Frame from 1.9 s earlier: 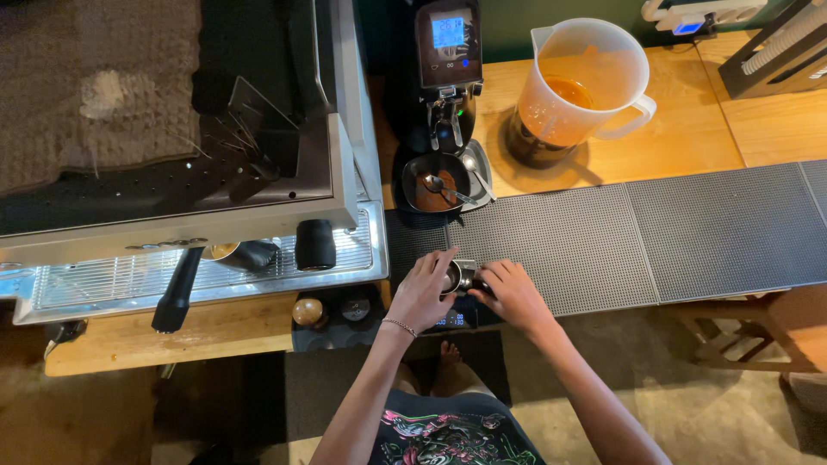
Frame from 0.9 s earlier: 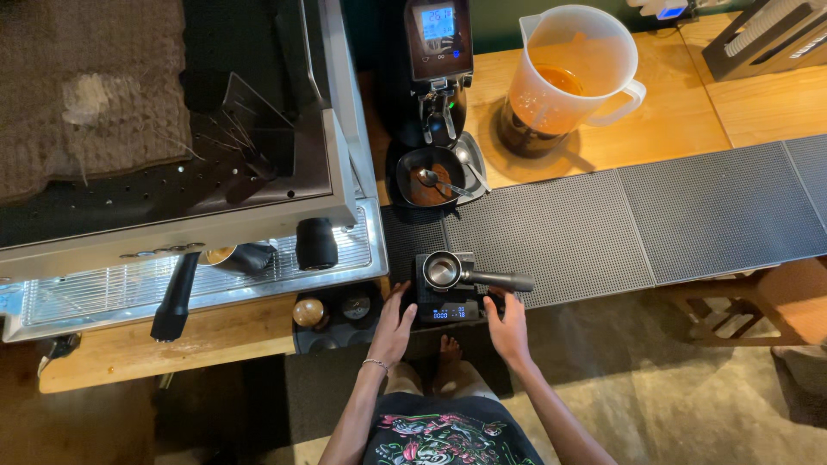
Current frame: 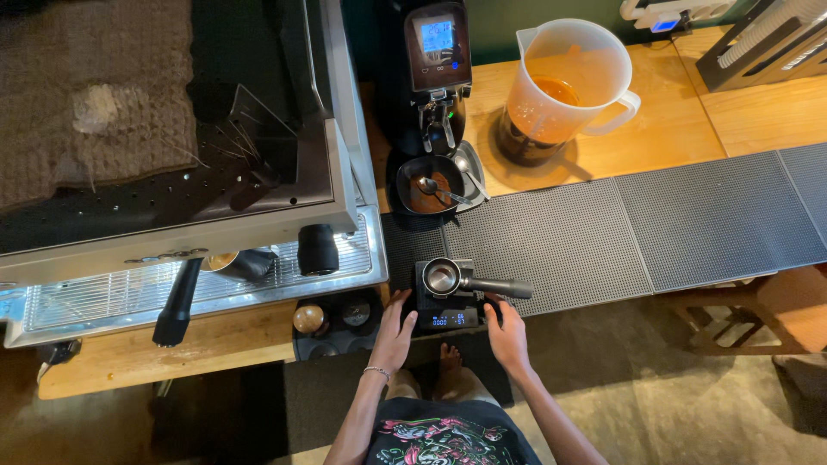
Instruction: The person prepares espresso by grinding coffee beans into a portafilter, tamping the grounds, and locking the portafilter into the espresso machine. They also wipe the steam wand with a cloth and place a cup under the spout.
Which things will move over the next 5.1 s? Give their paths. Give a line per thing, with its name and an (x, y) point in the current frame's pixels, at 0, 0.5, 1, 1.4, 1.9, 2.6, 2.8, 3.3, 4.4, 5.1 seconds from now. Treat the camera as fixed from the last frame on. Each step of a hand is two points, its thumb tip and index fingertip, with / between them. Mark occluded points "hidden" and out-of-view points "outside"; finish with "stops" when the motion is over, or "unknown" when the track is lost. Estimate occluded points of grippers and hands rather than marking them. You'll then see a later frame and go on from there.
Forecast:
steel portafilter with black handle: (470, 282) (470, 282) (470, 282) (470, 282) (470, 282) (468, 281) (466, 271) (453, 167) (440, 145) (441, 147)
left hand: (413, 313)/(410, 292) (414, 312)/(410, 292) (414, 314)/(410, 293) (414, 314)/(410, 293) (413, 313)/(412, 292) (418, 291)/(416, 270) (418, 274)/(418, 250) (415, 219)/(418, 206) (423, 236)/(429, 229) (409, 286)/(414, 273)
right hand: (485, 304)/(490, 306) (485, 301)/(488, 302) (485, 303)/(487, 303) (485, 301)/(487, 301) (485, 304)/(489, 302) (481, 294)/(480, 276) (478, 288)/(484, 281) (451, 192)/(460, 192) (435, 171)/(440, 159) (461, 248)/(474, 221)

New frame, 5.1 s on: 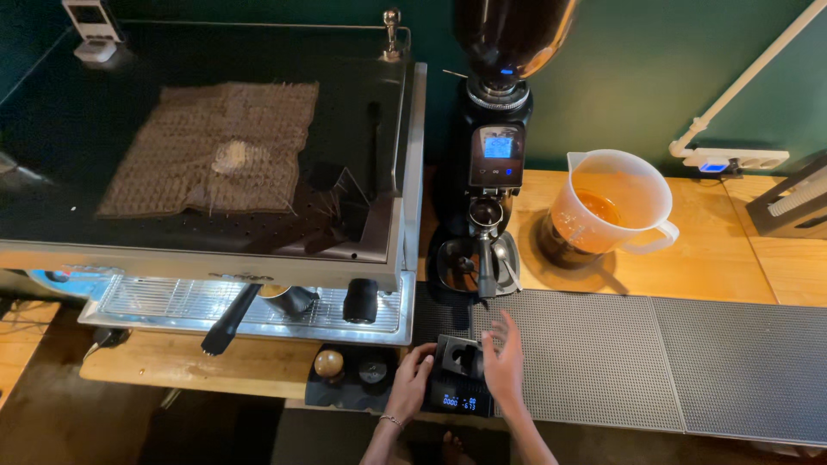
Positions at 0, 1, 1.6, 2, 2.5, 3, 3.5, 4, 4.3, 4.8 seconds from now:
left hand: (429, 359)/(437, 347) (315, 383)/(323, 373) (320, 386)/(329, 375) (322, 386)/(329, 373) (324, 387)/(328, 372) (324, 390)/(327, 374) (324, 391)/(328, 373) (323, 384)/(329, 373) (325, 379)/(328, 374) (333, 374)/(326, 372)
right hand: (486, 333)/(503, 310) (393, 387)/(398, 369) (387, 390)/(387, 378) stops

